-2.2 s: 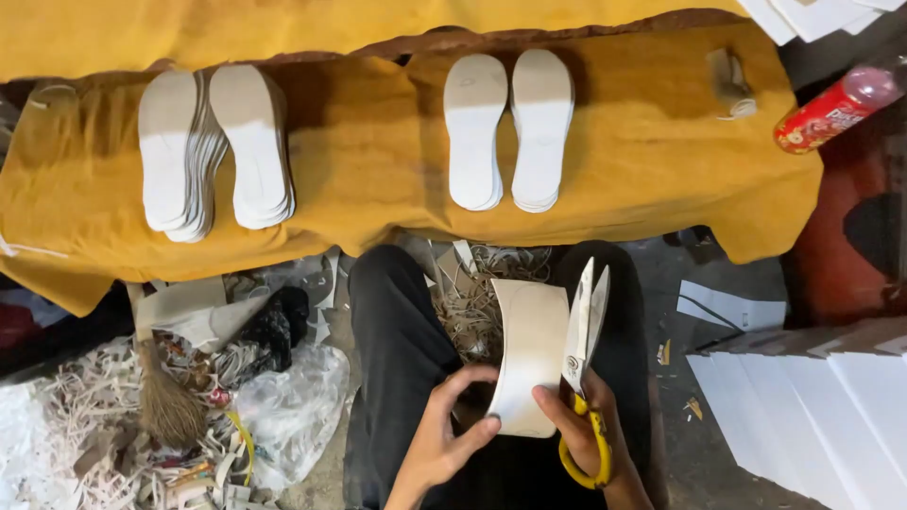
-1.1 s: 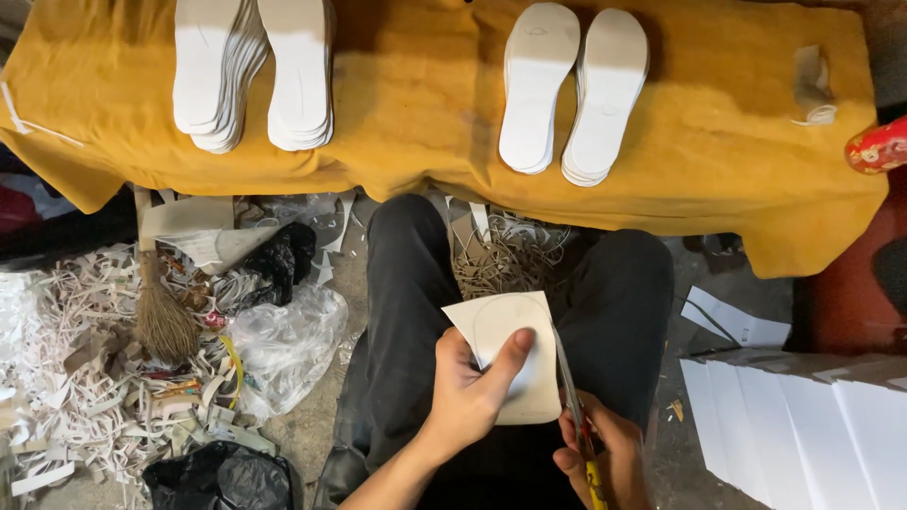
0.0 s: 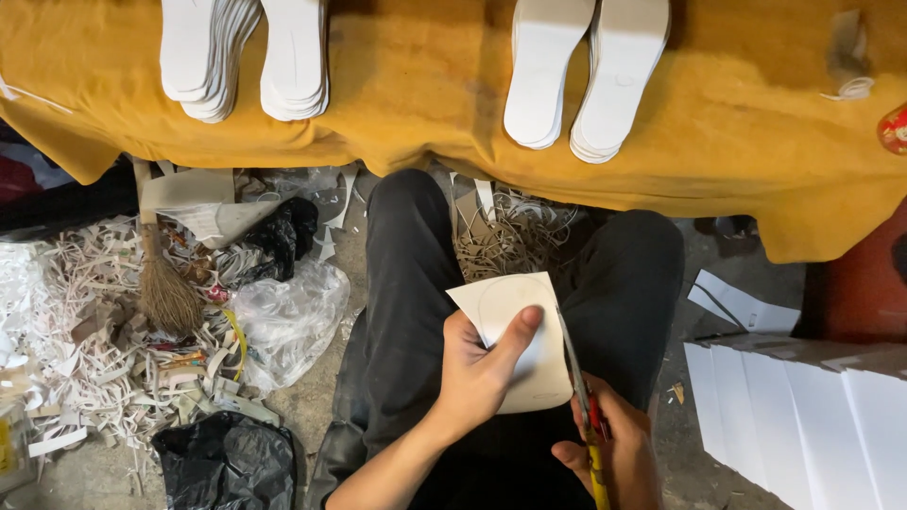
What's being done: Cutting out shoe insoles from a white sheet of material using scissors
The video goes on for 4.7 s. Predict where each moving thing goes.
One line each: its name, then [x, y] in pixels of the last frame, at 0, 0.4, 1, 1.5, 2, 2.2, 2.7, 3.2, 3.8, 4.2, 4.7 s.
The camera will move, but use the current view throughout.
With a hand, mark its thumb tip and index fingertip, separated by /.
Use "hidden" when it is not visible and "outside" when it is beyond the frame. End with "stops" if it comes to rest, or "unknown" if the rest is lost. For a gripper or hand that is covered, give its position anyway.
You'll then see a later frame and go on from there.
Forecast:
white insole sheet: [520, 341] [527, 341] [531, 342] [532, 345] [527, 341] [531, 346] [526, 349] [530, 354] [536, 360] [538, 358] [516, 358]
yellow-handled scissors: [585, 408] [587, 403] [590, 407] [592, 410] [593, 409] [597, 409] [605, 414] [618, 418] [627, 417] [627, 414] [637, 413]
left hand: [531, 309]/[506, 344] [539, 312]/[512, 349] [545, 314]/[513, 349] [550, 321]/[523, 357] [549, 320]/[529, 353] [557, 329]/[529, 361] [554, 334]/[539, 357] [563, 354]/[532, 376] [571, 366]/[511, 377] [576, 364]/[521, 374] [480, 373]/[453, 357]
right hand: [560, 443]/[562, 393] [562, 442]/[566, 390] [562, 428]/[569, 394] [562, 430]/[570, 394] [556, 432]/[575, 395] [564, 429]/[579, 403] [569, 441]/[591, 400] [586, 452]/[612, 407] [600, 456]/[625, 401] [599, 452]/[622, 403] [606, 434]/[626, 394]

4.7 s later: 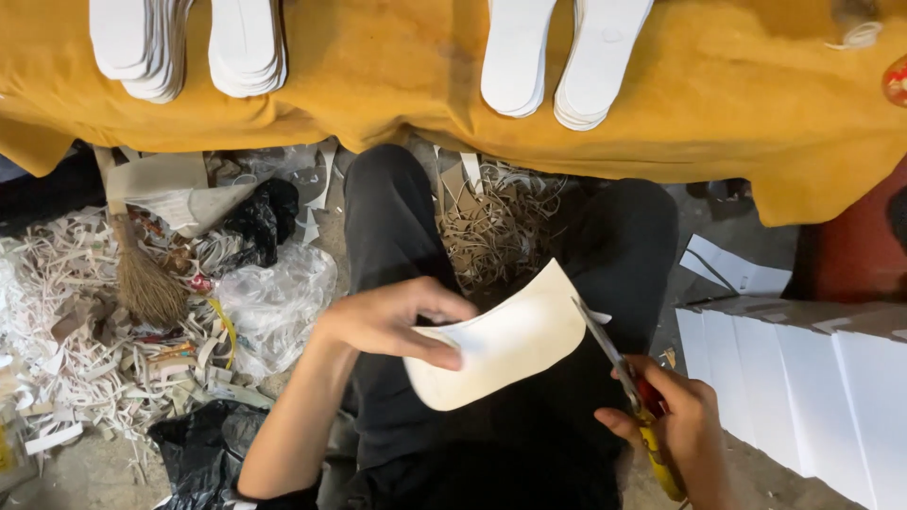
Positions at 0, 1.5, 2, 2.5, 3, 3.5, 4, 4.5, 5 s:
white insole sheet: [499, 347] [430, 343] [428, 341] [437, 322] [441, 305] [439, 288] [451, 267] [453, 248] [466, 245]
yellow-handled scissors: [628, 390] [584, 400] [586, 404] [590, 402] [595, 404] [599, 405] [601, 398] stops
left hand: [461, 366]/[433, 349] [547, 326]/[541, 373] [553, 345]/[544, 376] [551, 337]/[535, 376] [546, 340]/[524, 382] [548, 347]/[511, 373] [532, 313]/[530, 305] [539, 319]/[531, 322] [547, 334]/[542, 334]
right hand: [597, 413]/[617, 371] [550, 419]/[562, 393] [551, 423]/[566, 393] [557, 425]/[570, 391] [563, 423]/[582, 399] [565, 428]/[585, 402] [566, 422]/[590, 401] [566, 420]/[592, 398] [566, 420]/[585, 392]

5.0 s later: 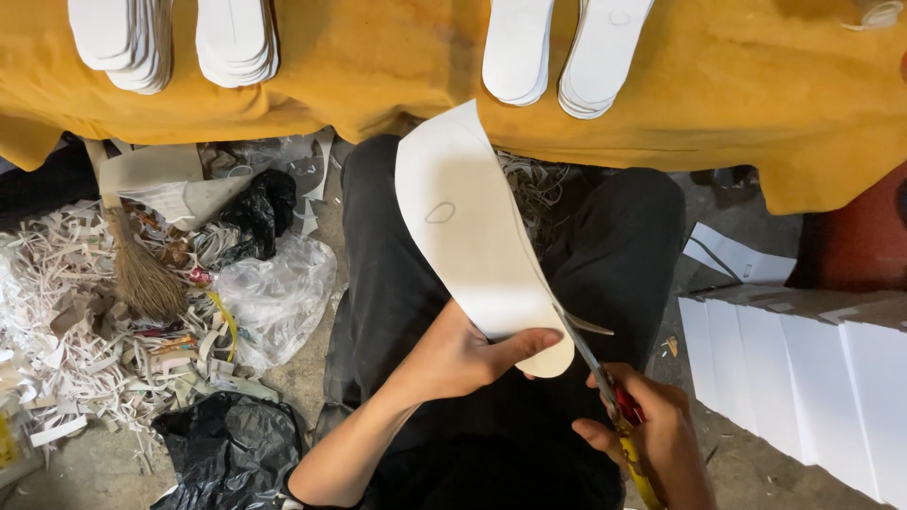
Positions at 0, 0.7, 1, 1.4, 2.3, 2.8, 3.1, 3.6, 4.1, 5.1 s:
white insole sheet: [473, 244] [456, 217] [469, 232] [485, 243] [469, 238] [471, 239] [479, 248] [478, 251] [482, 258] [497, 266]
yellow-handled scissors: [608, 394] [596, 400] [594, 407] [595, 407] [580, 405] [578, 406] [581, 412] [577, 432] [574, 450] [576, 465]
left hand: [558, 336]/[552, 336] [515, 307]/[495, 347] [514, 309]/[491, 352] [528, 321]/[510, 362] [499, 299]/[481, 341] [503, 297]/[478, 342] [511, 306]/[491, 348] [513, 308]/[489, 354] [519, 310]/[495, 356] [528, 287]/[501, 341]
right hand: [573, 418]/[592, 389] [559, 430]/[578, 389] [557, 425]/[575, 401] [558, 426]/[572, 387] [547, 432]/[560, 389] [542, 427]/[554, 390] [546, 419]/[552, 395] [536, 412]/[546, 387] [535, 408]/[543, 389] [548, 472]/[550, 464]

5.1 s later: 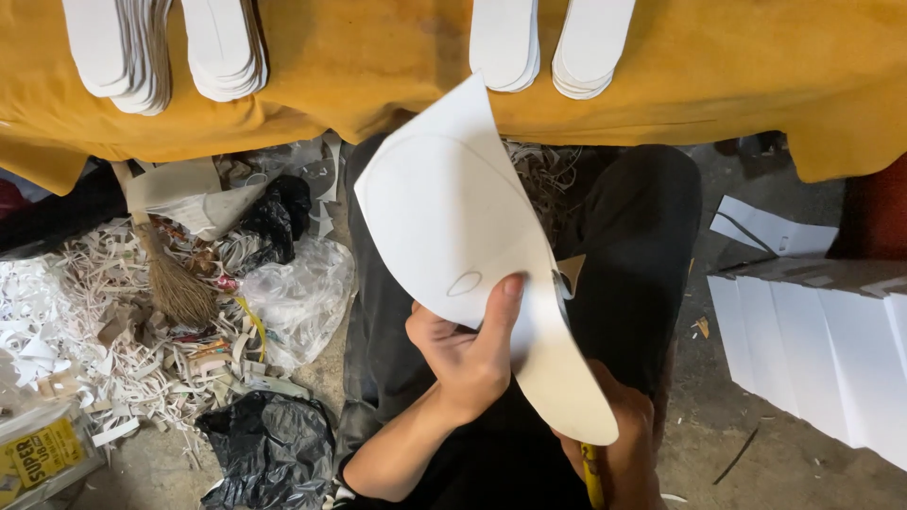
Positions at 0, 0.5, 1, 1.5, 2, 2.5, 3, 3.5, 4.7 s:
white insole sheet: [482, 262] [492, 272] [501, 280] [500, 282] [498, 297] [512, 304] [500, 299] [516, 319] [502, 309]
yellow-handled scissors: [590, 456] [593, 461] [596, 467] [602, 390] [603, 385] [601, 397] [609, 366] [610, 380] [601, 380]
left hand: [514, 282]/[491, 338] [518, 291]/[494, 346] [526, 297]/[492, 352] [518, 304]/[495, 347] [516, 296]/[502, 335] [526, 307]/[511, 340] [515, 310]/[499, 335] [532, 320]/[491, 362] [523, 314]/[480, 372]

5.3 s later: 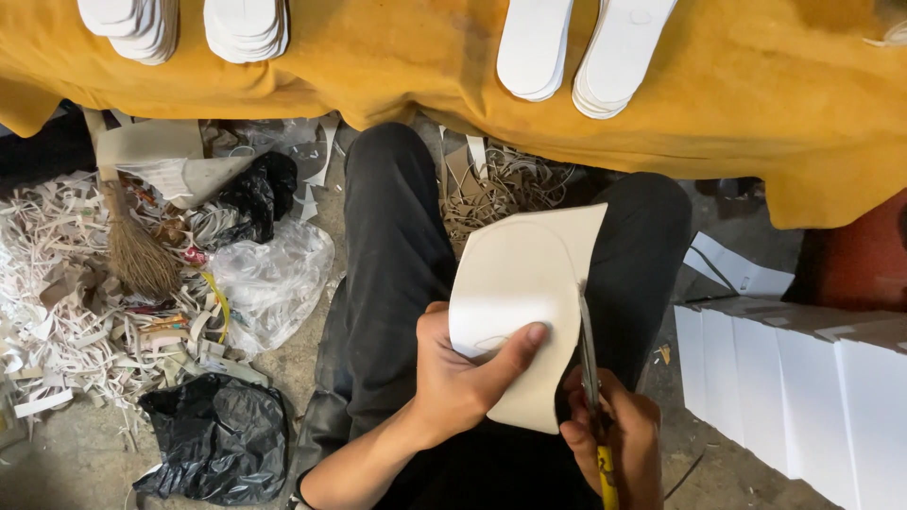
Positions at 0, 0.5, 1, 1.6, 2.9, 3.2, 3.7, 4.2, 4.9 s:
white insole sheet: [522, 319] [526, 323] [522, 331] [523, 341] [517, 362] [505, 373] [496, 381] [497, 388] [459, 314]
yellow-handled scissors: [594, 394] [594, 396] [594, 393] [594, 396] [598, 399] [604, 399] [614, 407] [617, 406] [581, 372]
left hand: [543, 332]/[499, 369] [537, 312]/[472, 357] [534, 318]/[474, 360] [542, 320]/[511, 352] [538, 322]/[489, 356] [540, 322]/[501, 350] [541, 335]/[478, 356] [554, 344]/[503, 368] [519, 380]/[565, 349]
right hand: [567, 420]/[568, 388] [565, 427]/[569, 390] [564, 425]/[571, 391] [562, 422]/[568, 389] [568, 424]/[577, 396] [573, 434]/[583, 394] [582, 433]/[595, 395] [584, 432]/[598, 389] [544, 389]/[559, 366]

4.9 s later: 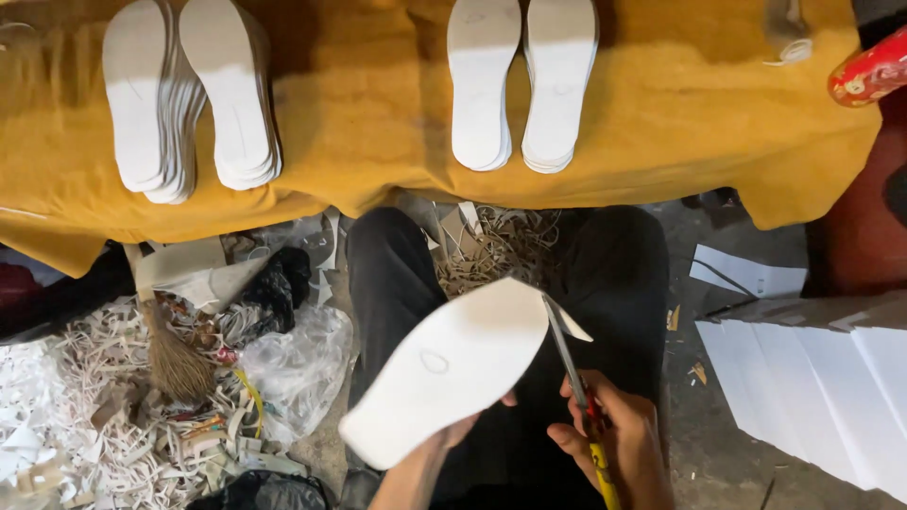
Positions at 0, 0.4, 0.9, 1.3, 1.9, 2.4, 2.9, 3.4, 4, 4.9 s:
white insole sheet: [451, 368] [441, 378] [426, 390] [423, 391] [423, 367] [419, 364] [412, 355] [417, 329] [416, 313] [422, 300]
yellow-handled scissors: [582, 404] [574, 415] [580, 419] [581, 415] [587, 419] [598, 417] [594, 418] [594, 420] [603, 415] [610, 415]
left hand: [511, 420]/[555, 384] [533, 345]/[536, 394] [527, 356]/[537, 390] [537, 359]/[538, 401] [524, 348]/[544, 385] [541, 356]/[543, 399] [538, 350]/[544, 398] [518, 341]/[536, 378] [526, 350]/[528, 391] [529, 344]/[537, 385]
right hand: [548, 427]/[564, 402] [542, 445]/[560, 410] [549, 448]/[564, 420] [550, 445]/[562, 415] [552, 442]/[575, 419] [561, 443]/[582, 415] [558, 449]/[574, 415] [558, 443]/[580, 419] [568, 443]/[594, 407] [570, 438]/[601, 403]

